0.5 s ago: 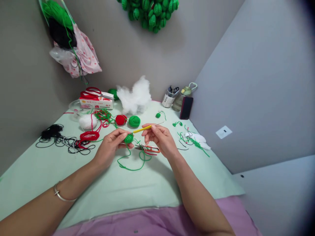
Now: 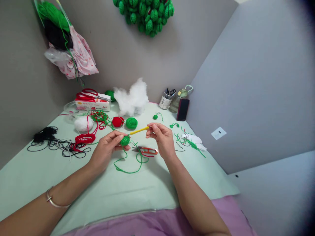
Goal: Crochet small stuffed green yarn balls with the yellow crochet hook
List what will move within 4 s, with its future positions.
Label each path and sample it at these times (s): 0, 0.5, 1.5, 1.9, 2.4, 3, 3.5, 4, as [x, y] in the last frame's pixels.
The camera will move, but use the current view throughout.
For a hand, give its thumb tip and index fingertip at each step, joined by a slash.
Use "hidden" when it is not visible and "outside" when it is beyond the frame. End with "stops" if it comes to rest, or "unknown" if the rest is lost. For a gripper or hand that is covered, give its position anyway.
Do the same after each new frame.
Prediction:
yellow crochet hook: [140, 130] [143, 129] [157, 131] [145, 157] [146, 156] [142, 145] [144, 144] [149, 136]
small green crocheted ball with trailing yarn: [125, 140] [128, 140] [125, 139] [127, 142] [128, 144] [126, 143] [129, 144] [137, 133]
left hand: [126, 134]/[126, 138] [131, 139]/[130, 137] [125, 134]/[126, 135] [127, 136]/[129, 137] [129, 139]/[131, 140] [127, 135]/[127, 138] [131, 140]/[127, 136] [128, 134]/[124, 146]
right hand: [153, 124]/[148, 127] [154, 123]/[152, 125] [161, 120]/[160, 124] [131, 142]/[132, 147] [132, 141]/[135, 146] [131, 147]/[127, 137] [131, 141]/[125, 138] [139, 133]/[136, 131]

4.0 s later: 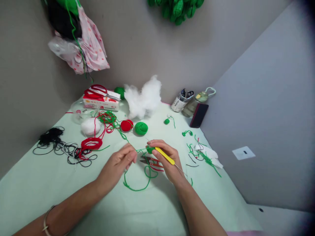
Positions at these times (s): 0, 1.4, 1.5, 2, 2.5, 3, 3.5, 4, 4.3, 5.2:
yellow crochet hook: [165, 156] [169, 143] [169, 143] [164, 145] [166, 147] [172, 144] [172, 140] [174, 135] [176, 136] [176, 141]
small green crocheted ball with trailing yarn: [150, 149] [152, 138] [152, 138] [150, 144] [150, 140] [151, 139] [151, 142] [151, 144] stops
left hand: [139, 151]/[134, 165] [151, 142]/[152, 119] [152, 143]/[153, 120] [151, 147]/[152, 144] [152, 142]/[147, 129] [154, 142]/[149, 128] [154, 144]/[150, 129] [153, 146]/[154, 133] stops
right hand: [153, 150]/[149, 147] [157, 138]/[153, 132] [158, 138]/[155, 132] [154, 139]/[151, 133] [156, 142]/[154, 133] [160, 139]/[157, 135] [162, 137]/[158, 135] [169, 133]/[162, 138] [169, 136]/[163, 139] [164, 142]/[158, 140]

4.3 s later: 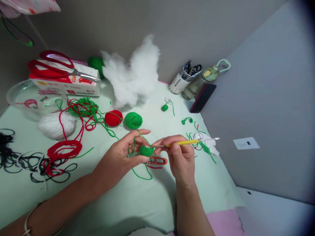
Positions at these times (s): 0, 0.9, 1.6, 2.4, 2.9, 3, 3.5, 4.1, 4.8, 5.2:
yellow crochet hook: [183, 143] [183, 152] [188, 153] [188, 146] [181, 145] [182, 143] [184, 151] [168, 191] [184, 147] [182, 146]
small green crocheted ball with trailing yarn: [147, 151] [145, 151] [145, 148] [145, 149] [146, 154] [146, 155] [144, 153] [149, 152] [141, 150] [140, 153]
left hand: [150, 155]/[150, 133] [149, 155]/[148, 135] [150, 151]/[148, 129] [146, 147]/[154, 135] [153, 158]/[152, 136] [153, 159]/[152, 137] [149, 157]/[152, 137] [153, 153]/[153, 136] [142, 153]/[149, 138] [140, 146]/[154, 141]
right hand: [173, 143]/[163, 146] [165, 151]/[157, 151] [174, 147]/[168, 147] [179, 144]/[170, 146] [172, 143]/[162, 147] [173, 142]/[163, 147] [169, 150]/[159, 151] [154, 162]/[147, 157] [176, 143]/[168, 146] [172, 144]/[164, 147]

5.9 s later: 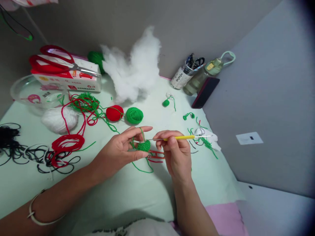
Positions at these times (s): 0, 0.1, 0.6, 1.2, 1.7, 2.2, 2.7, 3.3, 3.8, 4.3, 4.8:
yellow crochet hook: [179, 138] [178, 138] [176, 136] [176, 152] [161, 170] [184, 145] [180, 152] [179, 138] [178, 144] [178, 138] [171, 137]
left hand: [151, 153]/[152, 128] [151, 152]/[152, 128] [149, 154]/[153, 132] [147, 149]/[150, 130] [148, 142]/[145, 125] [144, 146]/[148, 127] [147, 143]/[151, 126] [147, 145]/[153, 127] [152, 155]/[151, 128] [151, 150]/[147, 122] [149, 153]/[154, 130]
right hand: [170, 136]/[161, 139] [167, 137]/[159, 139] [169, 135]/[160, 140] [158, 147]/[149, 147] [148, 151]/[142, 144] [172, 141]/[163, 141] [160, 144]/[154, 141] [170, 136]/[163, 140] [165, 142]/[157, 143] [169, 135]/[162, 138] [163, 136]/[156, 140]

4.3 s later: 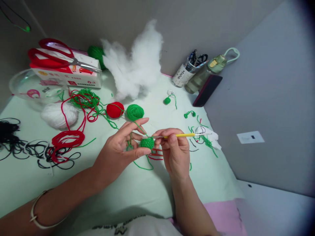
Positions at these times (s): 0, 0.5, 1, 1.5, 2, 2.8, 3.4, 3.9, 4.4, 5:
yellow crochet hook: [180, 136] [173, 134] [175, 143] [180, 134] [180, 136] [170, 146] [185, 146] [185, 135] [189, 143] [186, 138]
small green crocheted ball with trailing yarn: [147, 144] [146, 149] [144, 146] [146, 147] [144, 147] [139, 145] [145, 142] stops
left hand: [152, 147]/[148, 119] [149, 151]/[155, 127] [149, 150]/[147, 115] [150, 151]/[152, 122] [148, 151]/[152, 123] [143, 148]/[148, 136] [150, 145]/[147, 120] stops
right hand: [171, 133]/[163, 136] [164, 133]/[158, 137] [158, 142]/[153, 141] [169, 135]/[162, 140] [168, 138]/[160, 142] [154, 146]/[146, 148] [167, 141]/[161, 141] [173, 136]/[166, 139] [170, 143]/[162, 144] [170, 139]/[163, 140]

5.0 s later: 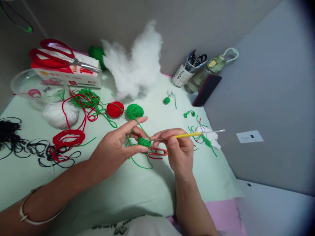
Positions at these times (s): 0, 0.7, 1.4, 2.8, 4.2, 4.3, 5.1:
yellow crochet hook: [185, 136] [164, 179] [184, 140] [178, 136] [185, 134] stops
left hand: [151, 145]/[146, 118] [152, 141]/[146, 120] [145, 143]/[149, 121] [153, 149]/[152, 126] [148, 135]/[151, 135] [148, 136]/[150, 135] [149, 136]/[153, 138]
right hand: [169, 137]/[162, 138] [151, 152]/[143, 148] [170, 138]/[165, 138] [166, 135]/[160, 134] [171, 131]/[164, 133] stops

